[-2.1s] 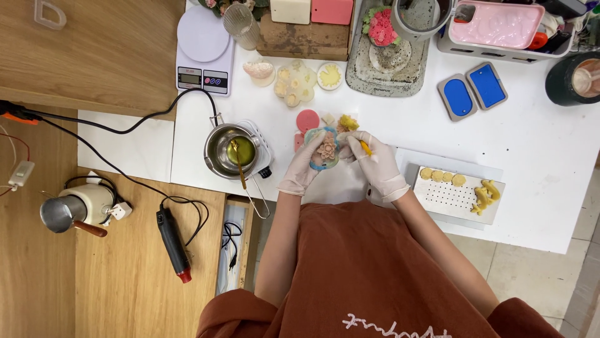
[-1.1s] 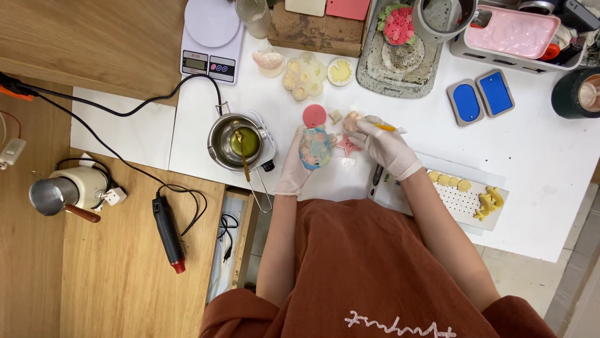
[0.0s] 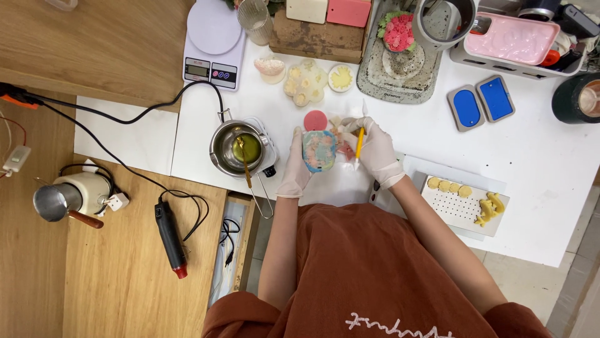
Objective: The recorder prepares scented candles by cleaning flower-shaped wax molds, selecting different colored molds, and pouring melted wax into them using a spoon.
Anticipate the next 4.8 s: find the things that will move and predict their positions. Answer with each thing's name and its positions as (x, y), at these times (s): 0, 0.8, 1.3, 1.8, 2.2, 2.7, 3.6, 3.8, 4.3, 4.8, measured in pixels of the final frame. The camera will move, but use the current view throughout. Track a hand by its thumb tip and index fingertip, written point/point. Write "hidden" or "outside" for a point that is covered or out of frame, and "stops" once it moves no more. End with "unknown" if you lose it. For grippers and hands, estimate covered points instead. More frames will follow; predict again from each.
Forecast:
yellow craft knife: (359, 144) (342, 170) (363, 148) (344, 152) (364, 155) (356, 158) (348, 163) (350, 166) (354, 163) (364, 154)
blue marbled wax slab: (319, 150) (331, 162) (320, 152) (318, 152) (317, 150) (325, 155) stops
left hand: (297, 129)/(321, 131) (326, 137)/(336, 143) (307, 132)/(318, 134) (306, 139)/(314, 138) (310, 140)/(313, 141) (322, 145)/(316, 135) (325, 149)/(318, 139) (323, 149)/(317, 138) (320, 148)/(306, 126) (319, 150)/(308, 129)
right hand: (343, 137)/(350, 131) (335, 159)/(336, 155) (351, 139)/(360, 134) (341, 149)/(343, 142) (343, 147)/(339, 141) (341, 155)/(341, 147) (339, 163)/(338, 152) (340, 163)/(339, 153) (343, 160)/(341, 152) (346, 152)/(347, 148)

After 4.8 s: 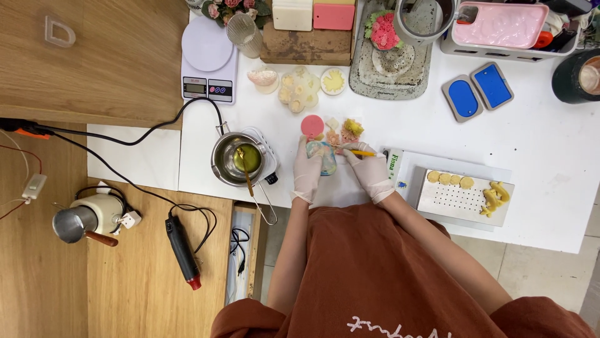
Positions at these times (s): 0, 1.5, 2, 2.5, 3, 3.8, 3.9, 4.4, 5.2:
yellow craft knife: (363, 153) (367, 144) (364, 156) (352, 160) (353, 157) (331, 123) stops
blue marbled wax slab: (322, 158) (321, 139) (319, 149) (301, 154) (307, 150) (303, 141) (312, 142) (321, 139) (322, 136)
left hand: (318, 152)/(305, 132) (295, 134)/(311, 130) (294, 134)/(307, 132) (278, 144)/(289, 143) (285, 141)/(295, 138) (309, 137)/(310, 141) (312, 132)/(317, 138) (305, 122)/(315, 129) (309, 119)/(318, 129)
right hand: (344, 152)/(345, 148) (359, 137)/(359, 129) (360, 137)/(362, 138) (373, 144)/(367, 141) (367, 141)/(365, 136) (354, 122)/(360, 107) (345, 118)/(349, 115) (333, 113)/(334, 123) (341, 111)/(333, 126)

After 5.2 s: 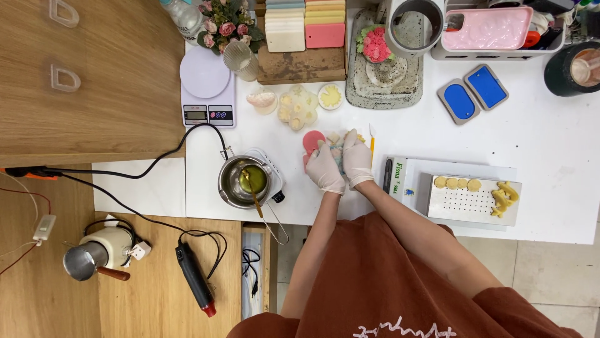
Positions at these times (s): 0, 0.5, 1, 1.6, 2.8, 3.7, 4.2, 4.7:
blue marbled wax slab: (335, 156) (334, 157) (323, 155) (316, 147) (304, 157) (334, 137) (346, 129) (390, 79)
blue marbled wax fragment: hidden hidden (346, 159) (349, 154) (378, 88) (374, 82) stops
left hand: (321, 140)/(330, 149) (312, 139)/(325, 148) (303, 139)/(317, 145) (298, 141)/(305, 141) (290, 150)/(297, 150) (309, 122)/(329, 119) (320, 128)/(332, 125) (326, 153)/(335, 156)
right hand: (352, 130)/(344, 144) (350, 130)/(347, 145) (350, 132)/(345, 147) (355, 141)/(352, 144) (390, 83)/(388, 81) (340, 119)/(343, 129) (358, 119)/(354, 125) (403, 69)/(403, 81)

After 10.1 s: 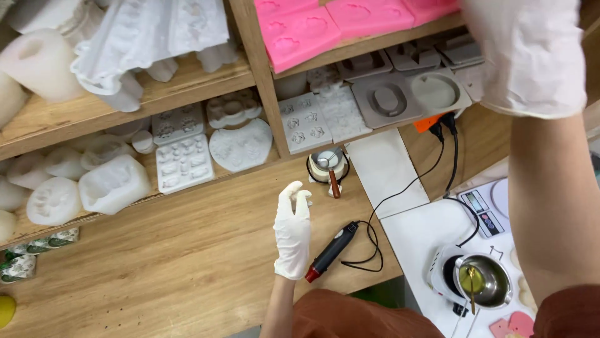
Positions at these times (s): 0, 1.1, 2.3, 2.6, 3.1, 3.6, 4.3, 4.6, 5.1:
steel pot with wooden handle: (326, 158) (373, 188) (369, 192) (371, 196) (372, 200) (371, 202) (371, 189) (354, 172) (346, 172)
small wire whisk: (324, 161) (382, 187) (374, 186) (375, 192) (377, 200) (380, 206) (375, 188) (373, 181) (356, 176)
left hand: (302, 195)/(300, 184) (357, 214)/(362, 223) (354, 226)/(357, 232) (355, 229)/(358, 236) (355, 233)/(359, 240) (356, 236)/(355, 237) (336, 211)/(338, 202) (333, 210)/(333, 200) (328, 205)/(337, 208)

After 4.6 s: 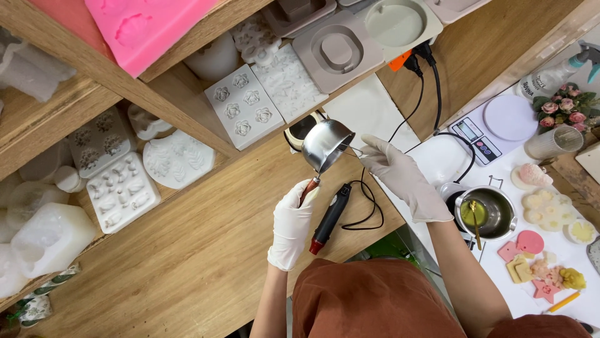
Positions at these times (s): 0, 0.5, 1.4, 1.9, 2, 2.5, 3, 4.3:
steel pot with wooden handle: (327, 146) (319, 147) (314, 130) (309, 128) (305, 129) (305, 129) hidden hidden
small wire whisk: (354, 148) (332, 149) hidden hidden hidden hidden hidden hidden
left hand: (315, 192)/(313, 181) (309, 187)/(320, 187) (312, 135)/(320, 142) (311, 144)/(310, 152) (308, 149)/(293, 157) (339, 185)/(329, 159) (309, 141)/(280, 98) (306, 127)/(278, 94)
right hand: (364, 162)/(366, 139) (364, 161)/(370, 135) (404, 175)/(407, 151) (406, 177)/(412, 159) (407, 180)/(411, 161) (405, 167)/(399, 154) (346, 119)/(346, 63) (387, 83)/outside

